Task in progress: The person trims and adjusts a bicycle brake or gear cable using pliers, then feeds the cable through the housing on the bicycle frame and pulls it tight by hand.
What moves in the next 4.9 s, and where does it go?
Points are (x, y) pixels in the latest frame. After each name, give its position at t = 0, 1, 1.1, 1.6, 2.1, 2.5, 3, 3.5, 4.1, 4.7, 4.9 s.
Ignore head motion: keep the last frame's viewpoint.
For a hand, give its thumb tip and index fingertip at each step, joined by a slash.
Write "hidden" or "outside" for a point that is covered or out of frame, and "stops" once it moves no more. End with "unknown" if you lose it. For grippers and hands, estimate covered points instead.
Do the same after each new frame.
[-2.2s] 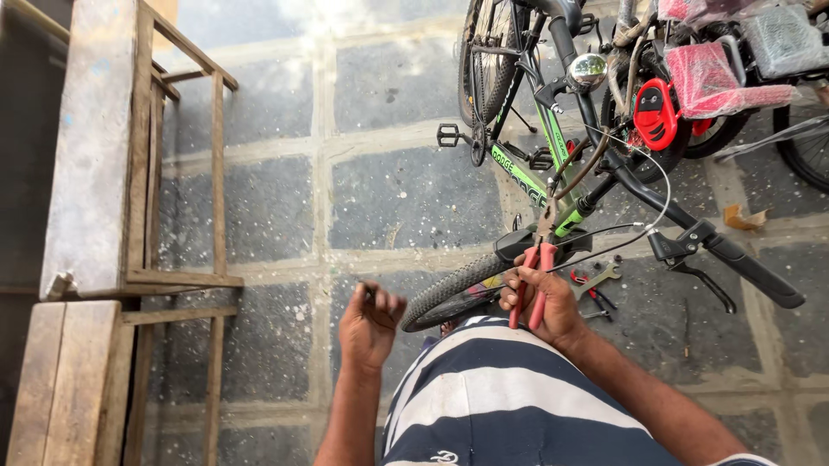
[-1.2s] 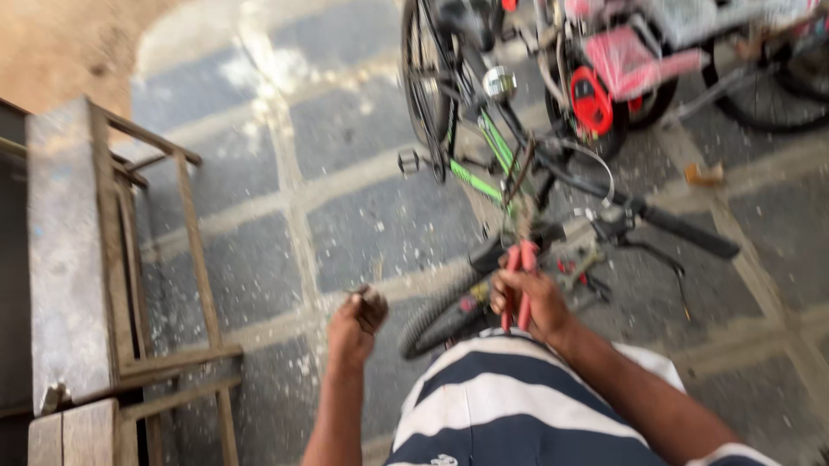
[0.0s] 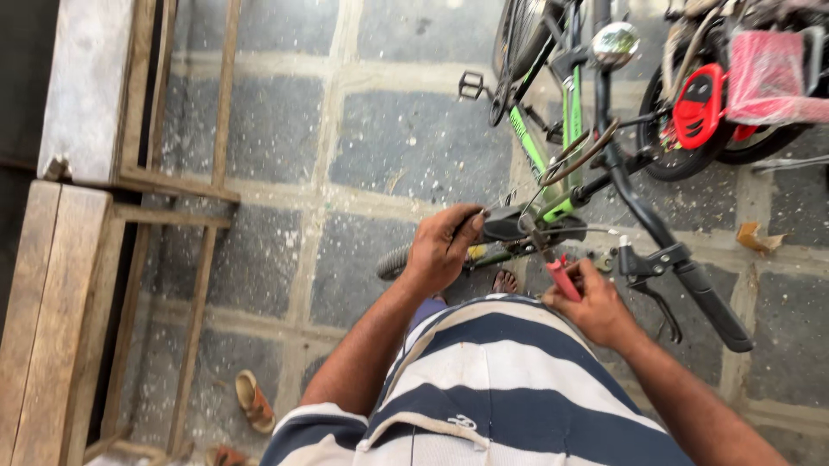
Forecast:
red-handled pliers: (552, 261) (536, 259) (536, 262) (546, 270) (553, 265) (553, 264) (558, 266) (561, 263) (560, 267) (575, 257) (573, 253)
brake cable with black housing: (490, 210) (502, 216) (505, 219) (513, 218) (521, 215) (521, 214) (527, 210) (532, 206) (531, 217) (544, 198) (540, 193)
left hand: (479, 218)/(482, 210) (499, 224)/(495, 220) (501, 228)/(499, 221) (514, 231)/(507, 227) (518, 232)/(517, 220) (515, 226)/(511, 222) (522, 222)/(520, 215) (522, 221)/(525, 211) (519, 222)/(526, 236) (538, 209)/(545, 212) (533, 207)/(535, 201)
right hand: (543, 293)/(562, 276) (531, 291)/(544, 272) (527, 300)/(539, 272) (550, 313)/(546, 288) (541, 310)/(544, 284) (545, 313)/(547, 290) (560, 312)/(560, 279) (545, 307)/(551, 274) (542, 306)/(551, 282) (574, 310)/(575, 275) (568, 314)/(570, 279)

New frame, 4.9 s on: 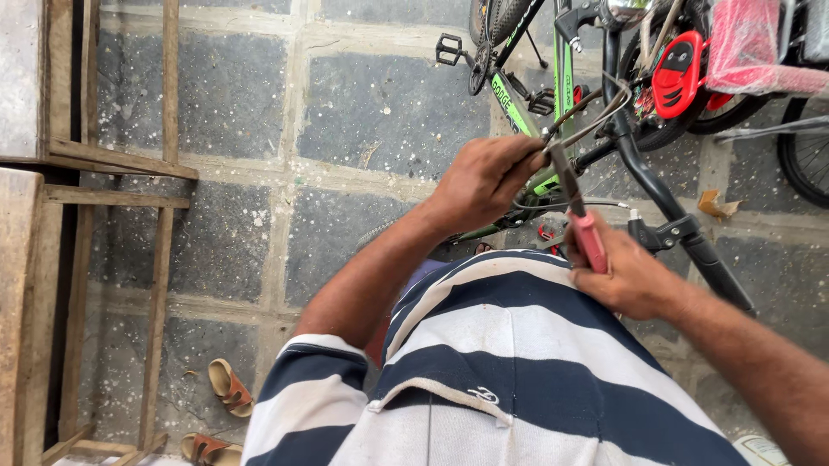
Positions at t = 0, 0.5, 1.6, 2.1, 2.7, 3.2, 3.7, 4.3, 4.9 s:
red-handled pliers: (578, 211) (564, 215) (565, 205) (567, 204) (563, 200) (566, 200) (552, 205) (546, 212) (545, 215)
brake cable with black housing: (545, 148) (532, 156) (533, 145) (532, 142) (524, 149) (532, 147) (498, 161) (496, 171) (499, 171)
left hand: (544, 160)/(545, 154) (527, 169)/(528, 162) (528, 159)/(527, 150) (527, 159)/(530, 149) (516, 161)/(522, 158) (529, 164)/(527, 153) (483, 170)/(479, 167) (484, 189)/(485, 184) (493, 189)/(484, 180)
right hand: (571, 273)/(573, 238) (558, 271)/(559, 239) (566, 264)/(566, 230) (557, 263)/(563, 226) (549, 265)/(549, 232) (561, 265)/(563, 232) (544, 267)/(548, 235) (538, 271)/(544, 241) (538, 271)/(542, 242)

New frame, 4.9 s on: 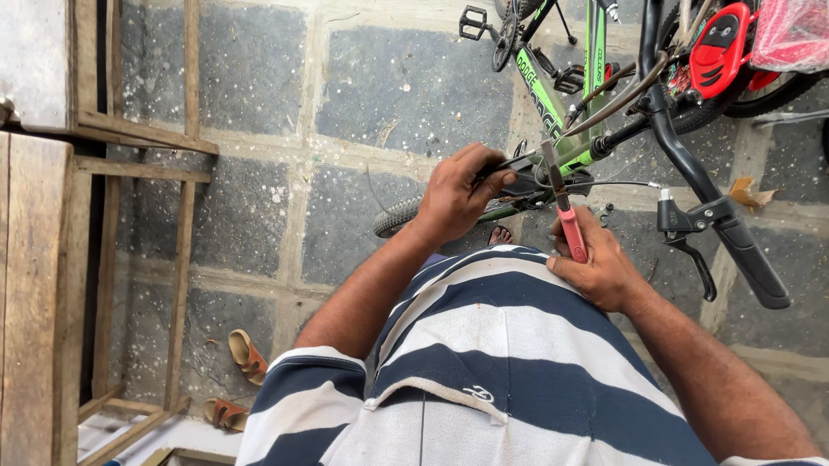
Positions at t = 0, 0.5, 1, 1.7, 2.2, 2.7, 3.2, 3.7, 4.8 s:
brake cable with black housing: (518, 158) (519, 169) (523, 173) (528, 167) (538, 165) (541, 164) (535, 158) (539, 156) (525, 163)
left hand: (511, 177)/(502, 167) (501, 197)/(501, 192) (503, 174)/(492, 178) (523, 183)/(530, 170) (533, 173)/(529, 171) (536, 176)/(539, 161) (528, 168)/(529, 157) (533, 162)/(535, 153) (512, 172)/(524, 165)
right hand: (552, 264)/(558, 233) (554, 272)/(564, 241) (558, 277)/(567, 243) (556, 276)/(564, 239) (569, 282)/(571, 247) (559, 274)/(567, 238) (556, 272)/(562, 238) (569, 277)/(569, 242) (552, 271)/(558, 238)

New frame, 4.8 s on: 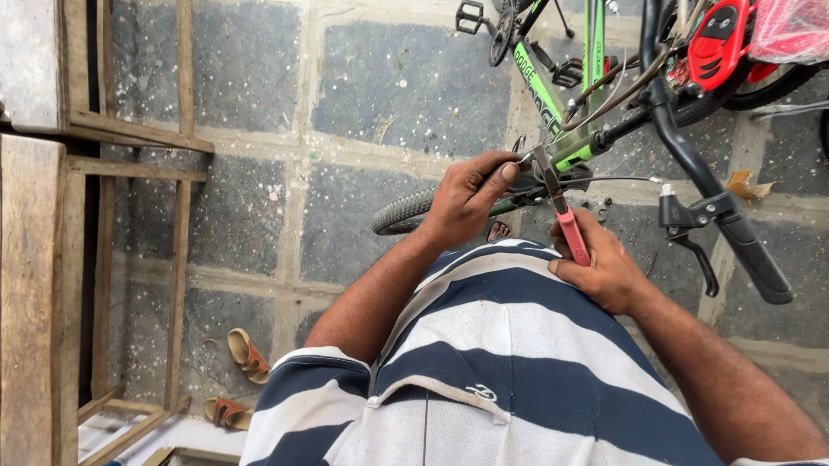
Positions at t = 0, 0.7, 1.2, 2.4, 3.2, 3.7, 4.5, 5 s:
red-handled pliers: (561, 207) (557, 232) (569, 225) (599, 222) (592, 237) (624, 285) (649, 278) (726, 362)
brake cable with black housing: (523, 159) (501, 198) (463, 205) (620, 148) (502, 168) (526, 245) (554, 250) (559, 259)
left hand: (511, 169)/(522, 162) (465, 210)/(472, 207) (387, 236)/(395, 233) (354, 209)/(354, 198) (447, 170)/(458, 177) (492, 188)/(511, 198) (536, 249)/(541, 241) (524, 234)/(530, 226)
right hand: (554, 267)/(559, 234) (554, 286)/(557, 251) (558, 282)/(564, 247) (569, 267)/(578, 238) (567, 281)/(576, 234) (567, 307)/(599, 277) (583, 300)/(601, 267) (627, 336)/(667, 310)

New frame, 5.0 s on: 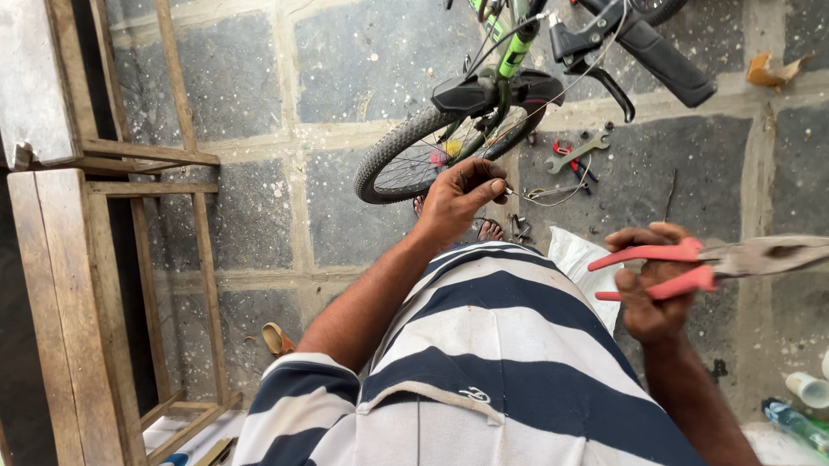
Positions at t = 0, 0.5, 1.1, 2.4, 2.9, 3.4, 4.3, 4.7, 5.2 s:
red-handled pliers: (706, 264) (413, 292) (426, 418) outside outside outside outside outside outside
brake cable with black housing: (538, 201) (526, 159) (601, 184) (454, 117) (472, 112) (475, 99) (443, 58) (493, 127) (499, 76)
left hand: (499, 183)/(505, 175) (505, 135)/(505, 129) (560, 164)/(564, 155) (400, 142)/(400, 135) (426, 118)/(427, 109) (458, 100)/(463, 102) (424, 83)/(426, 79) (480, 143)/(479, 113) (453, 128)/(459, 127)
right hand: (618, 265)/(652, 229) (460, 280)/(451, 273) (427, 426)/(432, 400) outside outside (474, 123)/(481, 106) (482, 137)/(475, 123) (497, 135)/(490, 123) outside

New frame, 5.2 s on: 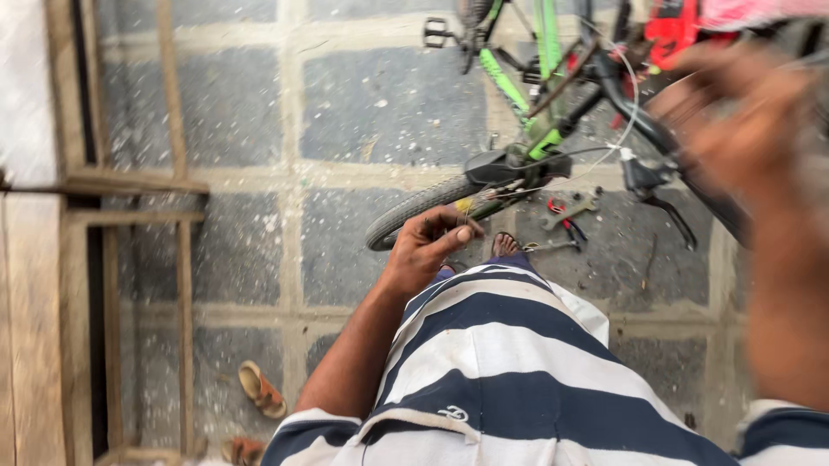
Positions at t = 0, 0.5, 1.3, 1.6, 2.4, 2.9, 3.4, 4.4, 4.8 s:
red-handled pliers: (590, 83) (601, 66) (700, 309) (572, 281) (546, 275) (543, 271) (540, 279) (543, 291) (548, 291)
brake cable with black housing: (518, 192) (479, 199) (482, 182) (521, 218) (512, 221) (509, 223) (507, 229) (513, 236) (514, 238)
left hand: (470, 232)/(475, 229) (426, 228)/(439, 214) (452, 229)/(465, 211) (498, 254)/(509, 238) (496, 259)/(513, 240) (496, 251)/(512, 232) (497, 246)/(505, 238) (508, 257)/(509, 253) (508, 259)/(514, 254)
right hand: (667, 101)/(677, 82) (608, 74)/(614, 74) (615, 272)/(613, 250) (564, 310)/(559, 287) (540, 292)/(557, 281) (540, 296)/(552, 281) (535, 306)/(547, 300) (539, 317)/(557, 311) (542, 320)/(558, 323)

